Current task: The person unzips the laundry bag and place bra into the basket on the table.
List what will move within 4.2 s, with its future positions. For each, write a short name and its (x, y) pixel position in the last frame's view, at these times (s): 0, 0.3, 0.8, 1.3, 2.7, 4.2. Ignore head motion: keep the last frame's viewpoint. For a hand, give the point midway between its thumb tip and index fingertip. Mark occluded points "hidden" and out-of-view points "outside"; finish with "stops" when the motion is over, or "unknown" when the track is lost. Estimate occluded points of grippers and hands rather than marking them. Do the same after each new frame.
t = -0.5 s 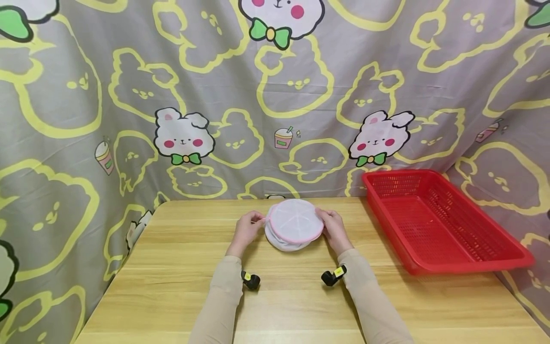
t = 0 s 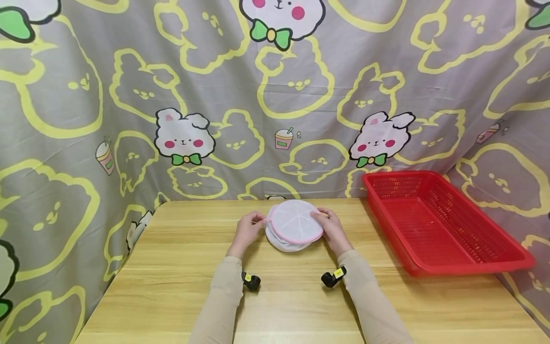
left hand: (267, 221) (268, 222) (269, 222) (269, 222) (274, 228) (285, 243)

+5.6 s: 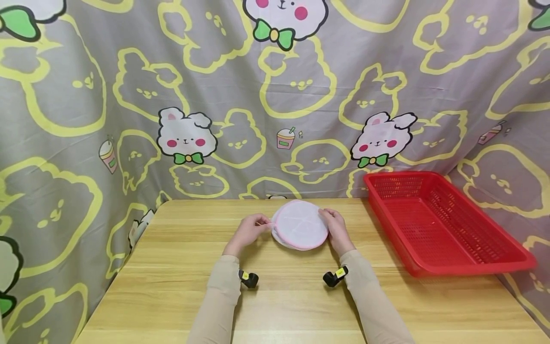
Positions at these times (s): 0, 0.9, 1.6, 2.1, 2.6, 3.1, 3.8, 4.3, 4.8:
right hand: (322, 210) (319, 211) (315, 213) (314, 217) (315, 218) (315, 219) (318, 217) stops

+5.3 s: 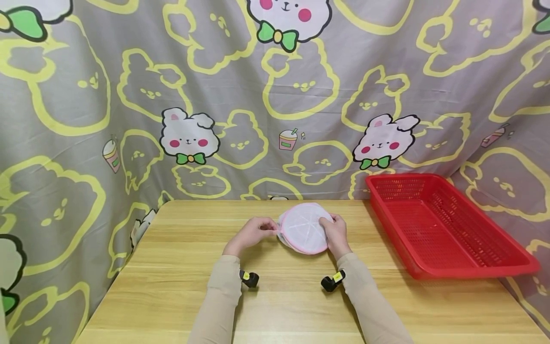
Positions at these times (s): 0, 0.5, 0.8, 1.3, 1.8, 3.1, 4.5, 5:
left hand: (278, 234) (279, 237) (281, 240) (279, 236) (273, 232) (270, 221) stops

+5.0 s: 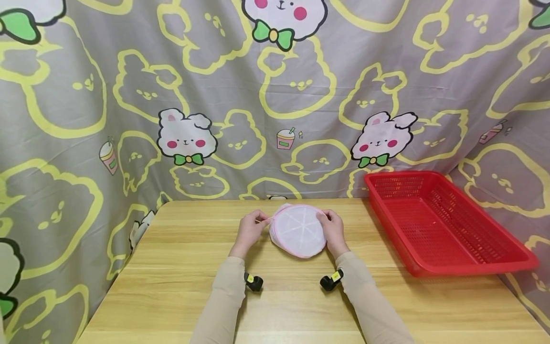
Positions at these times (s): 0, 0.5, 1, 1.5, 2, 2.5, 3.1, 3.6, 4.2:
left hand: (269, 222) (271, 222) (273, 225) (274, 228) (275, 233) (277, 238) (275, 236) (270, 227) (268, 222)

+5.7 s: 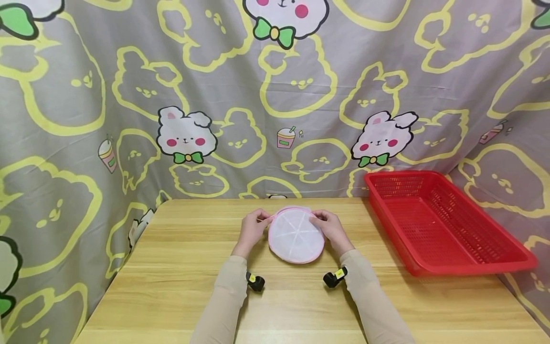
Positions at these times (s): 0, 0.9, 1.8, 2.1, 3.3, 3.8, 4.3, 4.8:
right hand: (311, 217) (313, 216) (319, 213) (320, 213) (324, 212) (322, 212) (324, 210) (326, 209)

